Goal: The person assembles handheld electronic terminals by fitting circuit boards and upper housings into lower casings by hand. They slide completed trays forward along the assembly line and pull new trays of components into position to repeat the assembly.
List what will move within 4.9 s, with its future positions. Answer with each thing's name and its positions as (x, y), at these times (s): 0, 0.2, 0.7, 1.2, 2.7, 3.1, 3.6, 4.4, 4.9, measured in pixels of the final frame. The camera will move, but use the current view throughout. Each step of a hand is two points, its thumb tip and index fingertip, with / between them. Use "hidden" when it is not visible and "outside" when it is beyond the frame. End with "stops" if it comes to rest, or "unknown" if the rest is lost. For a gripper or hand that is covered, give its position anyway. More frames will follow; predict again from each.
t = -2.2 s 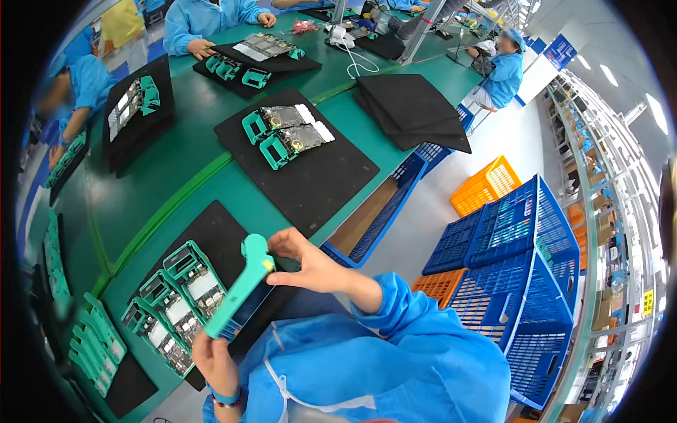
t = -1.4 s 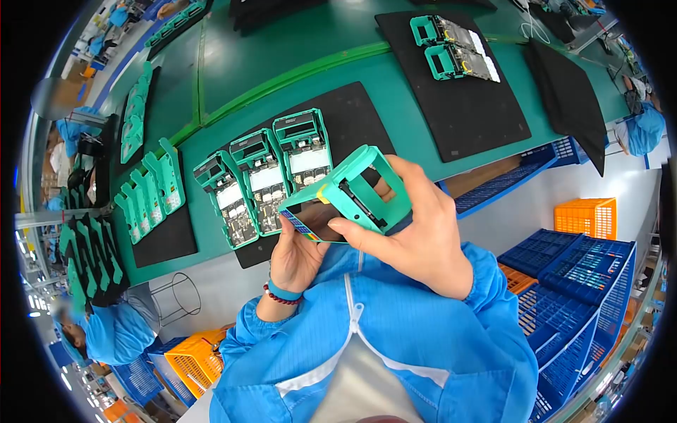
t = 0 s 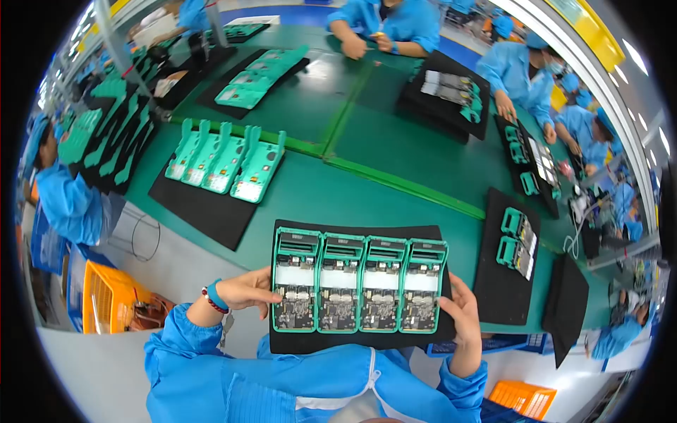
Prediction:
green handheld terminal: (423, 286) (403, 210) (336, 98) (349, 76) (274, 77) hidden hidden hidden hidden
black foam tray of assembled terminals: (358, 288) (345, 244) (317, 146) (337, 110) (376, 49) stops
black foam tray of green casings: (217, 185) (217, 185) (217, 185) (217, 185) (372, 236) (384, 220) stops
green keypad casing: (182, 153) (182, 153) (182, 153) (182, 153) (333, 203) (344, 203) stops
green keypad casing: (201, 158) (201, 158) (201, 158) (201, 158) (366, 210) (379, 210) stops
stack of foam trays with green casings: (106, 132) (106, 132) (106, 132) (106, 132) (106, 132) (106, 132) (106, 132) (117, 144) (108, 135)
left hand: (278, 296)/(293, 268) (266, 272)/(276, 245) (292, 166)/(292, 153) (326, 119)/(319, 125) (295, 266)/(286, 235) (170, 203)/(167, 196) (100, 201)/(100, 202) (114, 202)/(117, 199) (122, 193)/(127, 195)
right hand: (437, 302)/(442, 273) (442, 231)/(438, 207) (393, 144)/(367, 144) (358, 180)/(353, 174) (426, 281)/(446, 265) (367, 234)/(366, 204) (157, 174)/(163, 176) (170, 190)/(166, 182) (183, 251)/(170, 229)

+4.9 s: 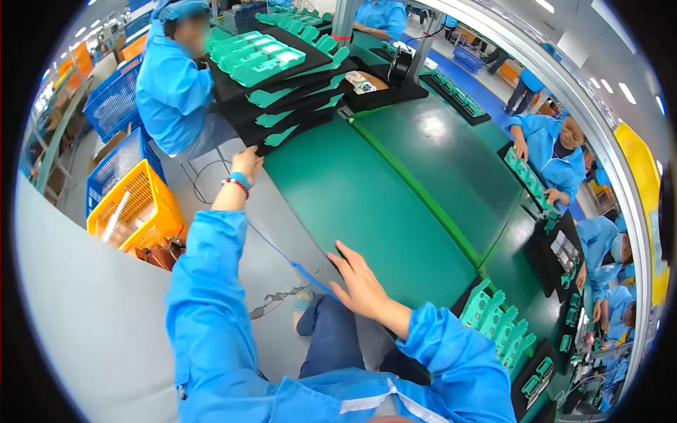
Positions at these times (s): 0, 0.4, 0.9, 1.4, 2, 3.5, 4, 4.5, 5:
stack of foam trays with green casings: (277, 79) (279, 75) (278, 78) (277, 81) (306, 134) (355, 238) (350, 244) (393, 184) (424, 173)
left hand: (252, 148)/(253, 151) (260, 138)/(261, 142) (259, 129)/(263, 133) (258, 135)/(254, 127) (297, 214)/(298, 195) (250, 184)/(257, 184) (249, 185)/(259, 185) (281, 183)/(296, 183) (329, 179)/(348, 177)
right hand: (332, 282)/(331, 254) (338, 294)/(335, 264) (339, 291)/(336, 263) (343, 289)/(337, 263) (361, 264)/(365, 247) (456, 286)/(420, 272) (459, 287)/(433, 272) (495, 216)/(465, 212) (500, 181)/(483, 180)

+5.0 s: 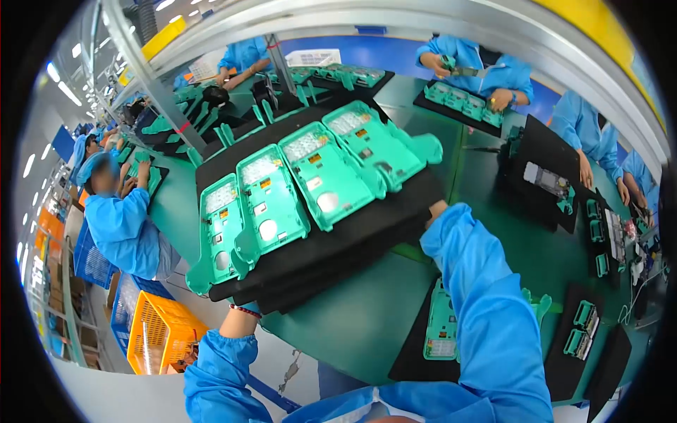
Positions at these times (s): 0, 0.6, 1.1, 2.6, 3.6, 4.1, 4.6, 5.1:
green keypad casing: (442, 323) (442, 323) (442, 323) (442, 323) (442, 323) (442, 323) (442, 323) (430, 356)
stack of foam trays with green casings: (312, 201) (342, 168) (334, 128) (324, 126) stops
circuit board with green upper housing: (578, 345) hidden hidden (583, 356) outside outside outside (468, 361)
left hand: (231, 263)/(248, 249) (309, 242)/(331, 239) (330, 177)/(341, 184) (420, 344)/(414, 328) outside/(487, 415) outside/(472, 410) outside/(469, 408) (412, 396)/(424, 394)
right hand: (398, 154)/(385, 161) (407, 208)/(403, 208) (455, 222)/(451, 197) (581, 363)/(575, 368) outside outside/(496, 412) outside (474, 367)/(488, 345)

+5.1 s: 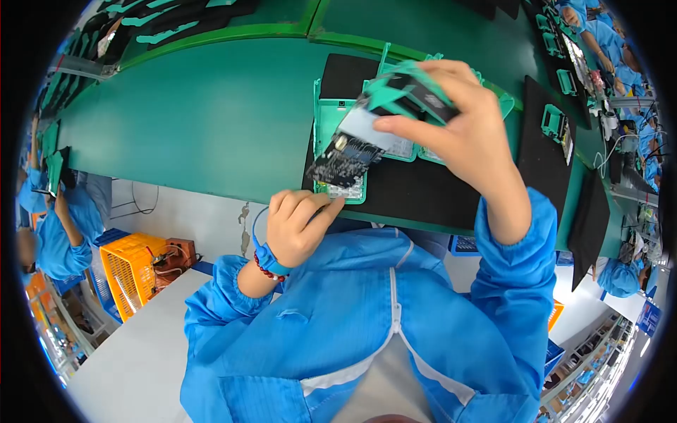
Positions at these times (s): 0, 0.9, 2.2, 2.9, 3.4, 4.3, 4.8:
green keypad casing: (338, 148) (342, 147) (334, 197) (344, 172) (348, 119) stops
circuit board with green upper housing: (376, 122) (345, 131) (357, 192) (370, 147) (351, 109) (344, 113) (344, 113)
circuit board with green upper housing: (557, 129) (557, 129) (557, 129) (557, 129) (559, 133) (446, 212) (430, 220)
left hand: (326, 211)/(338, 203) (324, 205)/(341, 189) (271, 208)/(305, 191) (288, 226)/(296, 187) (340, 182)/(354, 164) (451, 236)/(451, 167) (421, 250)/(430, 160)
right hand: (386, 127)/(399, 87) (324, 97)/(342, 66) (360, 235)/(401, 157) (432, 195)/(454, 143) (568, 147)/(561, 147) (455, 221)/(466, 191) (434, 264)/(473, 182)

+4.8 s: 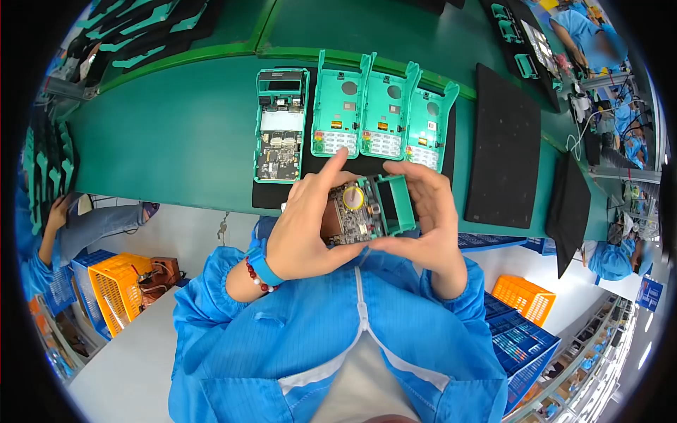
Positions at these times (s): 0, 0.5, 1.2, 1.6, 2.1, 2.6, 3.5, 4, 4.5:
green keypad casing: (337, 110) (337, 110) (335, 149) (336, 152) (336, 145) (325, 180) (340, 138) (334, 136) (334, 136)
circuit board with green upper housing: (362, 209) (371, 233) (364, 140) (336, 144) (337, 137) (353, 166) (342, 132) (334, 129) (334, 129)
black foam tray: (505, 148) (505, 148) (505, 148) (505, 148) (505, 148) (505, 148) (489, 148) (580, 195) (570, 213)
left hand: (359, 241)/(346, 148) (340, 249)/(361, 222) (321, 211)/(331, 203) (321, 208)/(333, 197) (332, 206)/(350, 180) (243, 198)/(279, 175) (323, 196)/(343, 180) (317, 196)/(333, 176) (323, 200)/(335, 176)
right hand: (370, 253)/(400, 165) (371, 269)/(392, 244) (367, 133)/(386, 98) (322, 138)/(336, 96) (328, 103)/(347, 79) (355, 206)/(377, 146) (510, 200)/(543, 207) (585, 249)/(579, 238) (557, 116)/(544, 110)

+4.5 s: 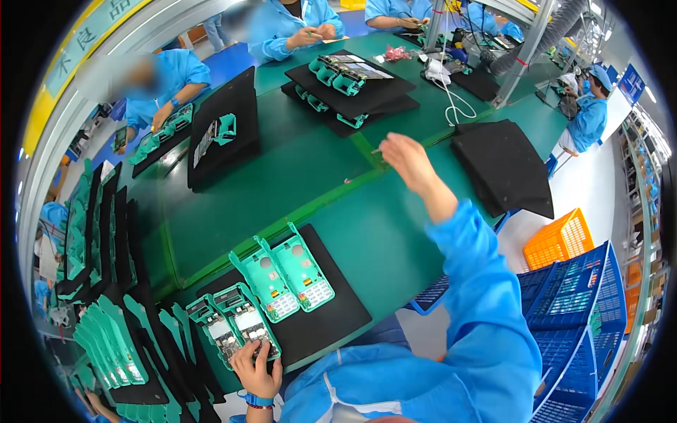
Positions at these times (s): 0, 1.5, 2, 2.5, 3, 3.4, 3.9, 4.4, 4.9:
stack of foam trays with circuit boards: (349, 88) (398, 162) (412, 190) stops
circuit board with green upper housing: hidden (415, 167) (441, 204) (441, 204) (441, 204) (441, 204) (441, 204) (357, 336) (312, 336)
left hand: (274, 360)/(266, 346) (275, 361)/(266, 346) (274, 360)/(266, 347) (274, 358)/(266, 343) (275, 368)/(264, 352) (274, 363)/(266, 346) (282, 366)/(279, 357) (311, 352)/(346, 329) (299, 359)/(280, 325)
right hand: (394, 135)/(388, 137) (438, 203)/(433, 208) (464, 272)/(452, 274) (339, 363)/(337, 362) (335, 351)/(331, 352) (334, 341)/(327, 337) (468, 229)/(452, 239) (368, 359)/(358, 356) (310, 356)/(289, 328)

